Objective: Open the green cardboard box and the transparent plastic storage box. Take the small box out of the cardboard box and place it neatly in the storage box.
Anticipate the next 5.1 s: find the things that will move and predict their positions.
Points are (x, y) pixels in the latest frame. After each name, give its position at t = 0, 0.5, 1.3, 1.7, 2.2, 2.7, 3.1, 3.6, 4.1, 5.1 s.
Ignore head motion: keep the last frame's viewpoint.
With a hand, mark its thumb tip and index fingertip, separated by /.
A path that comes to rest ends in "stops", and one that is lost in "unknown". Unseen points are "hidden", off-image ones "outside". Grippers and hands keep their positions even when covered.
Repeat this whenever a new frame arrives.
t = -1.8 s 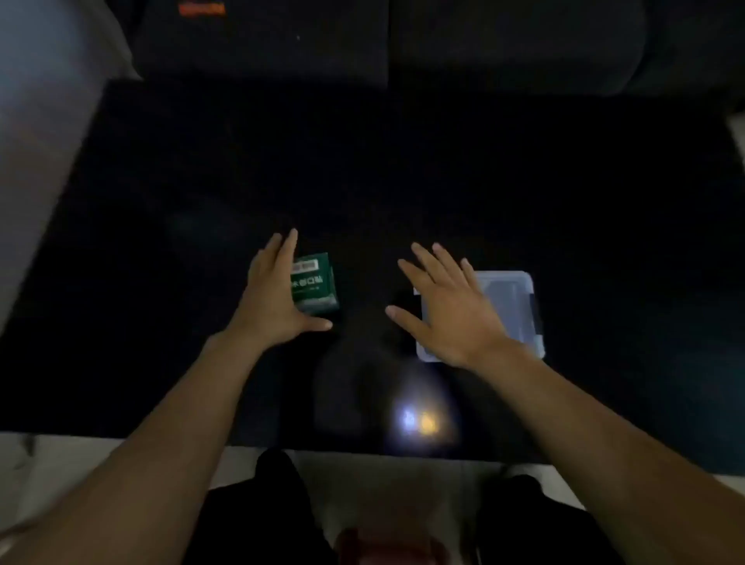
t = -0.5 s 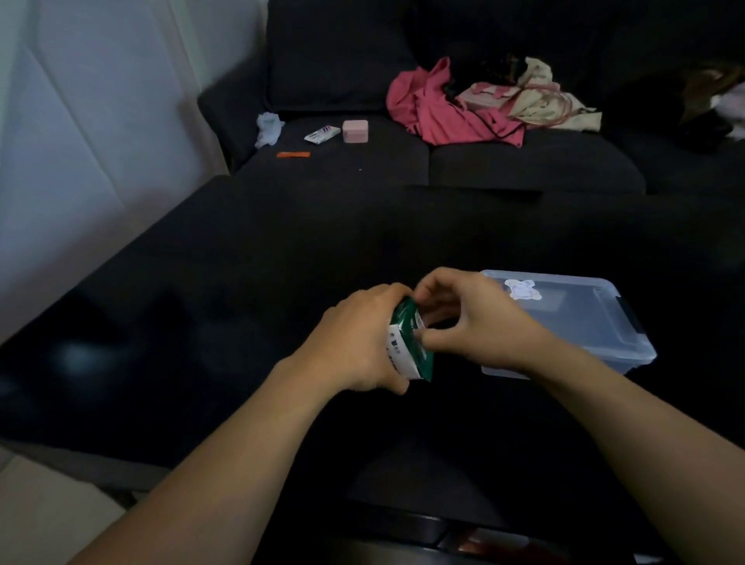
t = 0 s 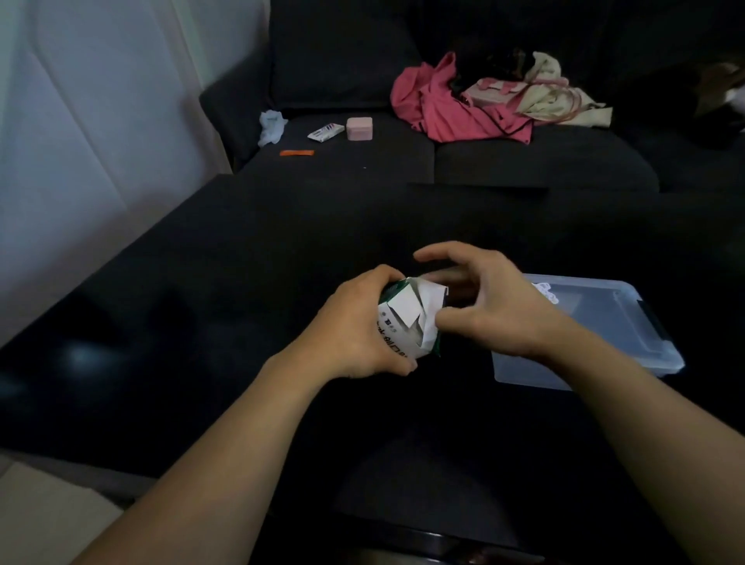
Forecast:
green and white cardboard box: (410, 319) (395, 314) (408, 330) (394, 323) (404, 318) (404, 318) (404, 318) (404, 318) (388, 323) (405, 336)
transparent plastic storage box: (582, 343) (582, 343) (582, 343) (582, 343) (570, 347) (554, 348) (555, 356) (577, 350) stops
transparent lid with white sticker: (589, 322) (589, 322) (589, 322) (589, 322) (572, 315) (553, 318) (571, 300) outside stops
left hand: (416, 371)/(414, 287) (421, 357)/(401, 279) (370, 273)/(402, 288) (347, 268)/(340, 266) (531, 314)/(478, 322) (464, 311)/(466, 327) (477, 321)/(485, 297) (499, 286)/(496, 293) (356, 284)/(351, 268) (387, 309)/(393, 304)
right hand: (431, 318)/(413, 257) (403, 317)/(398, 281) (403, 305)/(423, 284) (438, 282)/(448, 262) (637, 310)/(655, 345) (630, 309)/(650, 322) (577, 350)/(571, 272) (655, 275)/(673, 300) (400, 303)/(391, 289) (406, 313)/(407, 316)

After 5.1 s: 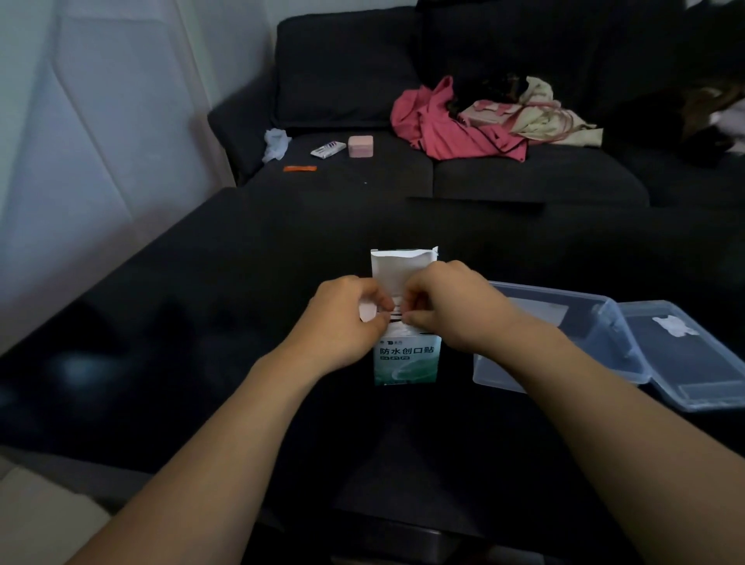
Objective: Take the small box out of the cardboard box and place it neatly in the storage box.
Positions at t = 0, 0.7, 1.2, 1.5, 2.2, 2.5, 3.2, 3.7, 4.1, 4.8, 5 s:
transparent plastic storage box: (561, 337) (561, 337) (561, 337) (561, 337) (561, 337) (561, 337) (561, 337) (561, 337) (561, 337) (560, 349) (560, 354)
stack of white and teal bandage packets: hidden (399, 302) (400, 258) (400, 256) (513, 292) (510, 304) (510, 282) (513, 284) (510, 288) (516, 327) (493, 343)
left hand: (387, 312)/(392, 307) (392, 301)/(382, 297) (366, 246)/(363, 247) (382, 241)/(395, 221) (500, 285)/(517, 275) (496, 282)/(524, 291) (512, 315)/(512, 292) (524, 297)/(503, 278) (531, 327)/(503, 273) (494, 329)/(496, 305) (496, 337)/(493, 310)
right hand: (405, 316)/(406, 318) (406, 290)/(410, 279) (433, 237)/(432, 233) (500, 229)/(495, 224) (550, 260)/(543, 254) (537, 275)/(522, 267) (483, 272)/(482, 246) (507, 258)/(500, 240) (509, 306)/(495, 288) (516, 337)/(518, 331) (493, 349)/(503, 338)

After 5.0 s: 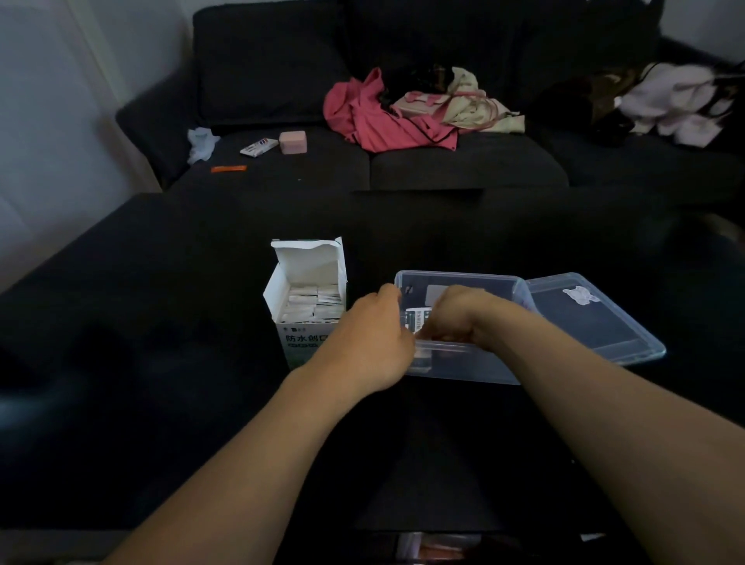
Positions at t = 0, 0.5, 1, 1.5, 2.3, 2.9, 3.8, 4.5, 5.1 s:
stack of white and teal bandage packets: (418, 331) (417, 341) (421, 346) (418, 357) stops
stack of white and teal bandage packets: hidden hidden hidden hidden hidden (304, 287) (388, 284) (420, 277) (419, 275)
left hand: (410, 325)/(408, 299) (409, 326)/(410, 302) (410, 327)/(414, 302) (322, 239)/(331, 236) (288, 306)/(300, 306) (305, 284)/(292, 275) (375, 243)/(411, 278) (438, 282)/(432, 283) (437, 299)/(415, 264)
right hand: (416, 337)/(428, 325) (412, 335)/(416, 323) (422, 332)/(429, 327) (364, 257)/(370, 259) (313, 313)/(309, 316) (310, 256)/(313, 257) (404, 257)/(391, 230) (419, 262)/(405, 247) (421, 283)/(416, 270)

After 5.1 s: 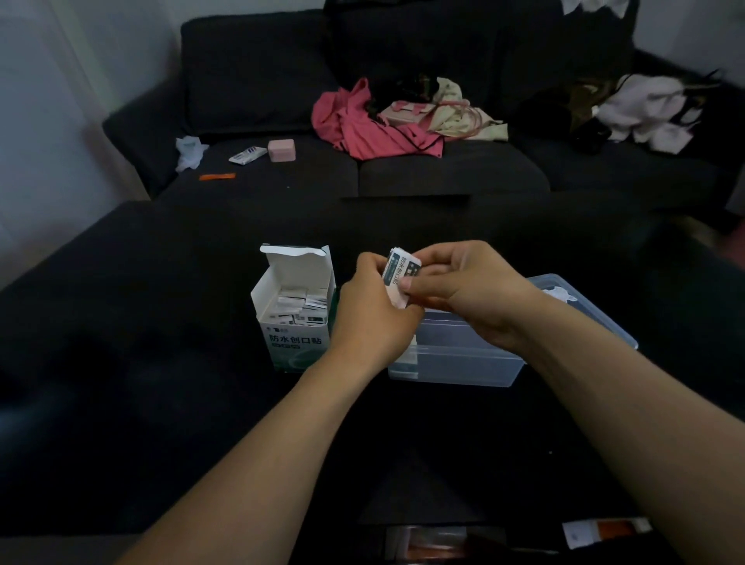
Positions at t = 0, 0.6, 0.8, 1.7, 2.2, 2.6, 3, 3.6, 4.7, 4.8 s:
green and white cardboard box: (296, 317) (296, 317) (296, 317) (296, 317) (296, 317) (299, 338) (302, 336) (301, 335) (306, 314) (306, 314)
stack of white and teal bandage packets: (400, 276) (427, 270) (443, 309) (430, 348) (431, 358) stops
thin stack of white and teal bandage packets: hidden hidden hidden hidden hidden hidden hidden (313, 309) (360, 285) (368, 284)
thin stack of white and teal bandage packets: hidden hidden hidden hidden hidden hidden hidden (288, 307) (341, 242) (343, 243)
left hand: (419, 299)/(398, 266) (434, 299)/(398, 254) (401, 306)/(399, 281) (403, 324)/(403, 303) (331, 245)/(329, 242) (278, 299)/(281, 291) (286, 311)/(277, 302) (274, 262)/(279, 303) (334, 249)/(359, 248) (338, 249)/(361, 243)
right hand: (403, 284)/(398, 271) (426, 273)/(423, 255) (444, 306)/(439, 291) (425, 341)/(432, 323) (388, 261)/(398, 264) (298, 309)/(295, 302) (305, 313)/(294, 315) (302, 285)/(307, 292) (369, 238)/(369, 236) (381, 247)/(379, 229)

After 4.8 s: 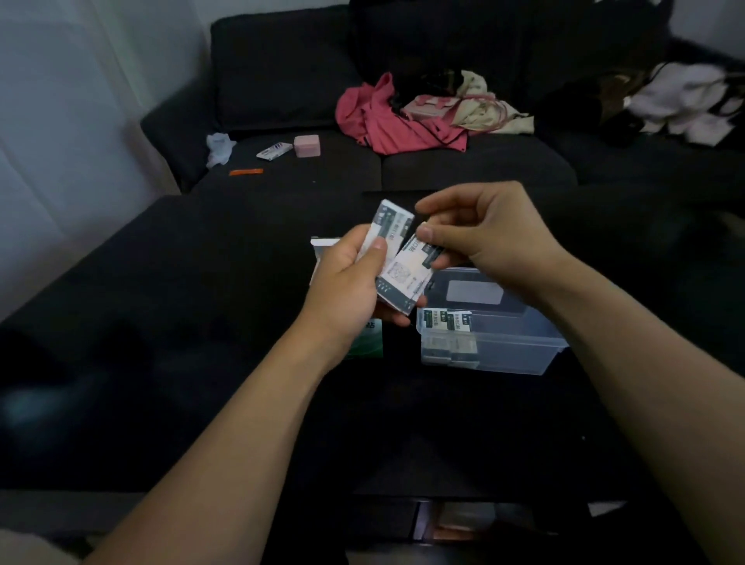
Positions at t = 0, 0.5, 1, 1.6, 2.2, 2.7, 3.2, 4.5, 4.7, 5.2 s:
thin stack of white and teal bandage packets: (409, 270) (456, 283) (474, 280) (487, 251) (477, 278) (471, 325) (462, 332) stops
thin stack of white and teal bandage packets: (385, 231) (448, 251) (466, 290) (446, 274) (441, 276) (435, 272) (433, 269) (466, 270) (507, 288) (491, 331)
left hand: (380, 237)/(403, 231) (444, 246)/(473, 261) (485, 295)/(477, 267) (473, 286)/(469, 276) (456, 287)/(460, 283) (443, 265)/(449, 286) (443, 262)/(447, 284) (441, 245)/(462, 276) (440, 240)/(456, 266) (454, 267)/(457, 294)
right hand: (422, 235)/(419, 217) (469, 249)/(464, 233) (471, 259)/(466, 262) (506, 221)/(496, 231) (486, 261)/(481, 266) (470, 311)/(466, 311) (458, 327)/(459, 309) (464, 267)/(454, 266) (510, 279)/(504, 279) (481, 322)/(482, 313)

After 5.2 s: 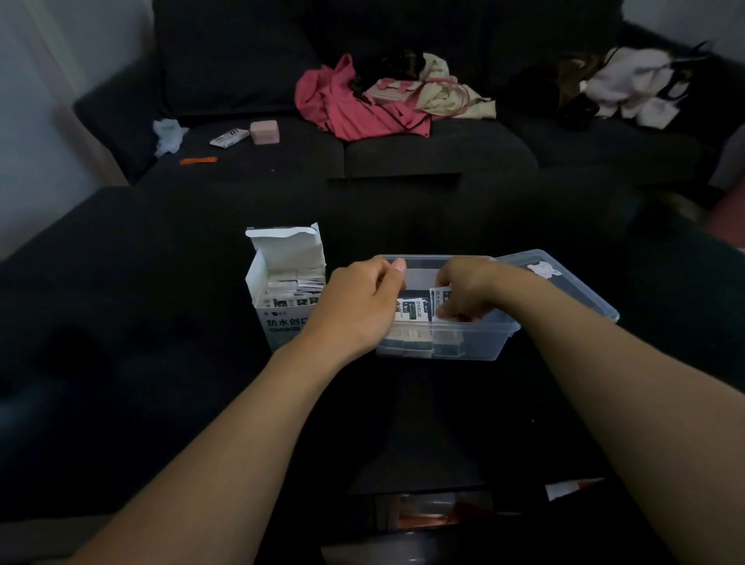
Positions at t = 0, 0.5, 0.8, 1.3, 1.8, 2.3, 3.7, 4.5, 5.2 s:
green and white cardboard box: (289, 296) (289, 296) (289, 296) (289, 296) (272, 319) (281, 315) (289, 316) (289, 316) (280, 311)
thin stack of white and teal bandage packets: (445, 319) (446, 327) (438, 333) stops
small bunch of white and teal bandage packets: hidden hidden hidden hidden hidden (282, 296) (292, 237) (230, 239) (216, 237)
left hand: (399, 254)/(405, 283) (401, 253)/(408, 279) (407, 250)/(411, 277) (251, 261)/(231, 254) (268, 287)/(248, 281) (258, 284)/(238, 269) (308, 253)/(316, 252) (266, 251)/(257, 263) (242, 226)/(248, 266)
right hand: (435, 310)/(438, 301) (445, 322)/(439, 301) (442, 309)/(440, 290) (279, 281)/(274, 276) (295, 298)/(295, 298) (298, 287)/(298, 291) (315, 224)/(307, 208) (301, 280)/(297, 270) (294, 269)/(295, 267)

